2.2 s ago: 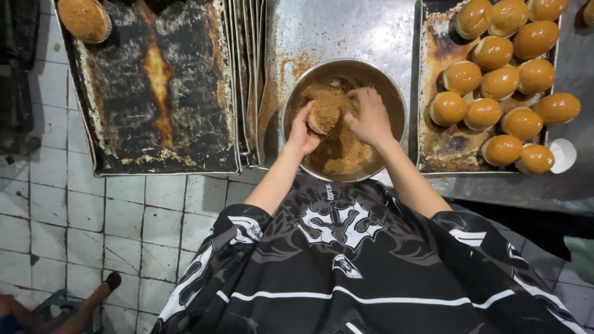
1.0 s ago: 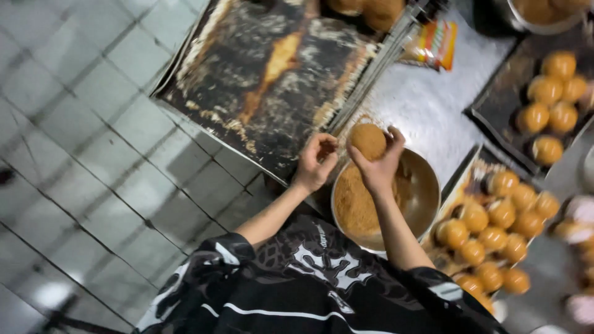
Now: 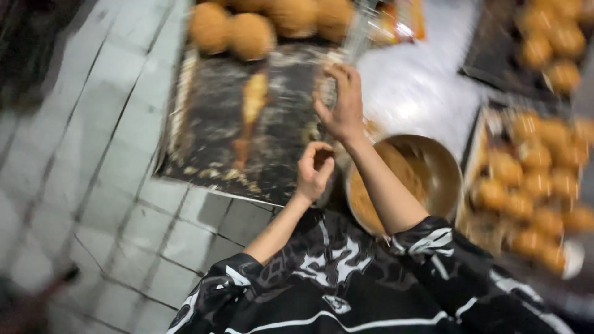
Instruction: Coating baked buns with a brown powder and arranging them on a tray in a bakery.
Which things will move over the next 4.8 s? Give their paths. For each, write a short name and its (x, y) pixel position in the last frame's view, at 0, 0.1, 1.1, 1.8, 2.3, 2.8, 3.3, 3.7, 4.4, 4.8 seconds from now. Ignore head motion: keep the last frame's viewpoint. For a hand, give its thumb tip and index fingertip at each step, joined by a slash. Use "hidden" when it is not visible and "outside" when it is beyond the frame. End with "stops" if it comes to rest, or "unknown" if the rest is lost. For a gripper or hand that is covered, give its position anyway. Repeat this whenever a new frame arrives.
round bun in paper cup: (489, 194) (489, 194) (490, 192) (381, 189) (372, 176) (381, 171) (390, 171) (378, 173) (378, 178) (399, 171)
left hand: (331, 158)/(330, 150) (374, 167)/(376, 159) (430, 214)/(434, 207) (383, 173)/(393, 178) (372, 165)/(379, 169) (380, 160)/(388, 162) (389, 163)/(391, 161) (376, 161)/(388, 165) (379, 167)/(391, 173) (389, 167)/(389, 168)
right hand: (318, 92)/(325, 71) (386, 139)/(399, 124) (482, 190)/(522, 208) (416, 178)/(428, 163) (397, 193)/(403, 184) (378, 219)/(380, 201) (434, 184)/(436, 166) (391, 210)/(389, 200) (395, 220)/(392, 209) (423, 183)/(433, 173)

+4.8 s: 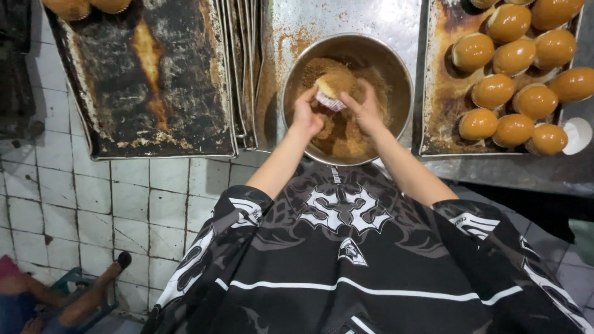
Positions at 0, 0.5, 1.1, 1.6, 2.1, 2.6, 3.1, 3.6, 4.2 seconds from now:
round bun in paper cup: (334, 88) (352, 104) (251, 44) outside outside stops
round bun in paper cup: (472, 52) (472, 52) (472, 52) (472, 52) (472, 52) (464, 53) (455, 42) (317, 112) (314, 103)
left hand: (317, 86)/(322, 88) (324, 102)/(320, 98) (229, 87)/(226, 80) (172, 92)/(177, 86) (297, 88)/(297, 76) (366, 115)/(369, 106) (342, 112)/(342, 104) (302, 92)/(315, 94) (303, 87)/(312, 88)
right hand: (341, 91)/(360, 77) (339, 106)/(365, 91) (233, 74)/(255, 9) (139, 16)/outside (328, 73)/(349, 46) (457, 70)/(499, 51) (453, 43)/(499, 29) (322, 69)/(328, 54) (327, 107)/(328, 80)

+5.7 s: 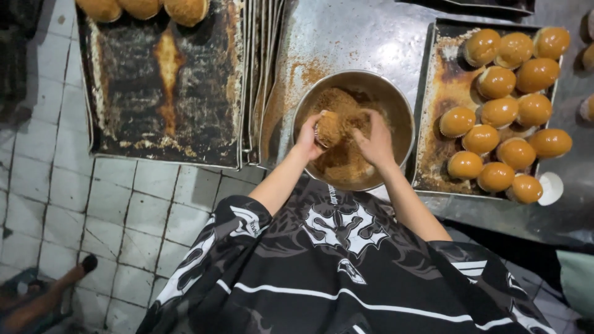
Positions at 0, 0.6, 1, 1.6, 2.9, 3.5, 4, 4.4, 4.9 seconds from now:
round bun in paper cup: (328, 129) (345, 125) (353, 131) (269, 72) (214, 2) stops
round bun in paper cup: (464, 165) (464, 165) (464, 165) (464, 165) (464, 165) (435, 142) (315, 121) (315, 119) (323, 117)
left hand: (325, 111)/(334, 116) (329, 113)/(343, 115) (322, 115)/(324, 121) (247, 87)/(242, 74) (391, 145)/(398, 141) (369, 139)/(368, 131) (311, 100)/(321, 108) (308, 101)/(315, 105) (316, 102)/(326, 107)
right hand: (355, 131)/(361, 111) (333, 146)/(371, 99) (358, 117)/(357, 123) (258, 95)/(275, 44) (448, 162)/(492, 180) (423, 147)/(469, 149) (336, 109)/(355, 81) (336, 135)/(342, 121) (333, 154)/(345, 129)

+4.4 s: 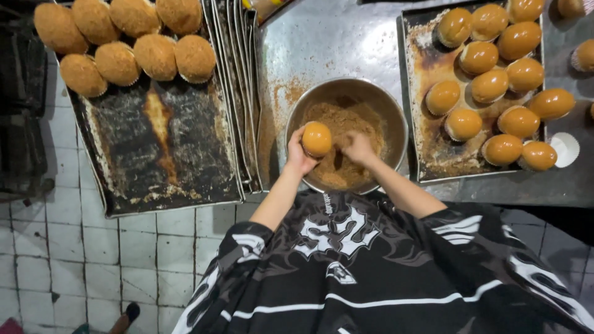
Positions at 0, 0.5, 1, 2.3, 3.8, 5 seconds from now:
round bun in paper cup: (316, 139) (324, 136) (332, 137) (360, 135) (79, 136) (103, 115)
left hand: (305, 126)/(313, 127) (313, 125)/(324, 127) (321, 128)/(320, 125) (354, 147)/(337, 133) (164, 203)/(165, 190) (324, 149)/(328, 140)
right hand: (340, 150)/(342, 135) (340, 170)/(347, 143) (343, 147)/(346, 120) (350, 143)/(371, 125) (91, 148)/(66, 115) (354, 143)/(353, 126)

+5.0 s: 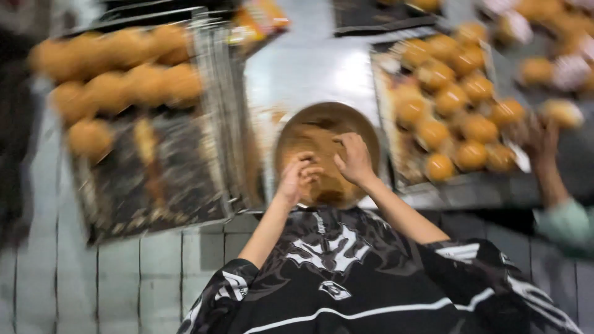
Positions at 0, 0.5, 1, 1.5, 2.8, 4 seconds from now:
round bun in paper cup: (439, 168) (441, 163) (442, 159) (304, 173) (311, 165) (325, 168)
left hand: (309, 163)/(312, 154) (350, 159)/(352, 154) (328, 167)/(329, 162) (291, 158)/(311, 157) (302, 149)/(311, 150) (326, 154)/(315, 155)
right hand: (337, 155)/(334, 139) (424, 156)/(458, 147) (424, 164)/(455, 158) (309, 140)/(309, 127) (328, 175)/(327, 159) (335, 156)/(341, 162)

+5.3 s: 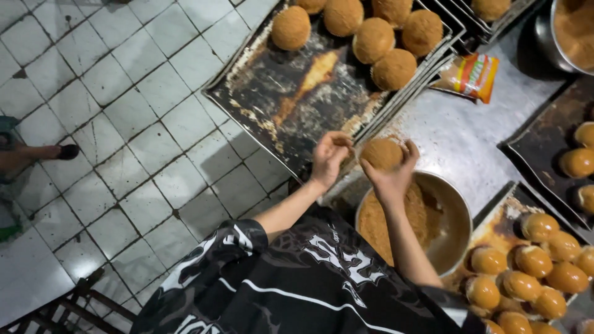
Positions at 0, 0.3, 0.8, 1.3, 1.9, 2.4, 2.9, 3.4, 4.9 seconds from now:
round bun in paper cup: (381, 155) (327, 57) (319, 46) stops
round bun in paper cup: (484, 290) (484, 290) (484, 290) (484, 290) (487, 288) (389, 214) (379, 188) (374, 194) (381, 191)
left hand: (348, 150)/(350, 138) (292, 115)/(291, 108) (328, 137)/(330, 130) (414, 214)/(424, 211) (410, 233)/(414, 228) (399, 202)/(400, 210) (387, 175)/(391, 182) (390, 184)/(389, 190) (397, 192)/(382, 180)
right hand: (362, 162)/(413, 139) (307, 68)/(342, 37) (320, 76)/(341, 50) (434, 254)/(449, 252) (486, 286)/(518, 309) (397, 233)/(436, 215) (386, 221)/(401, 195) (395, 208)/(410, 195) (415, 217)/(430, 205)

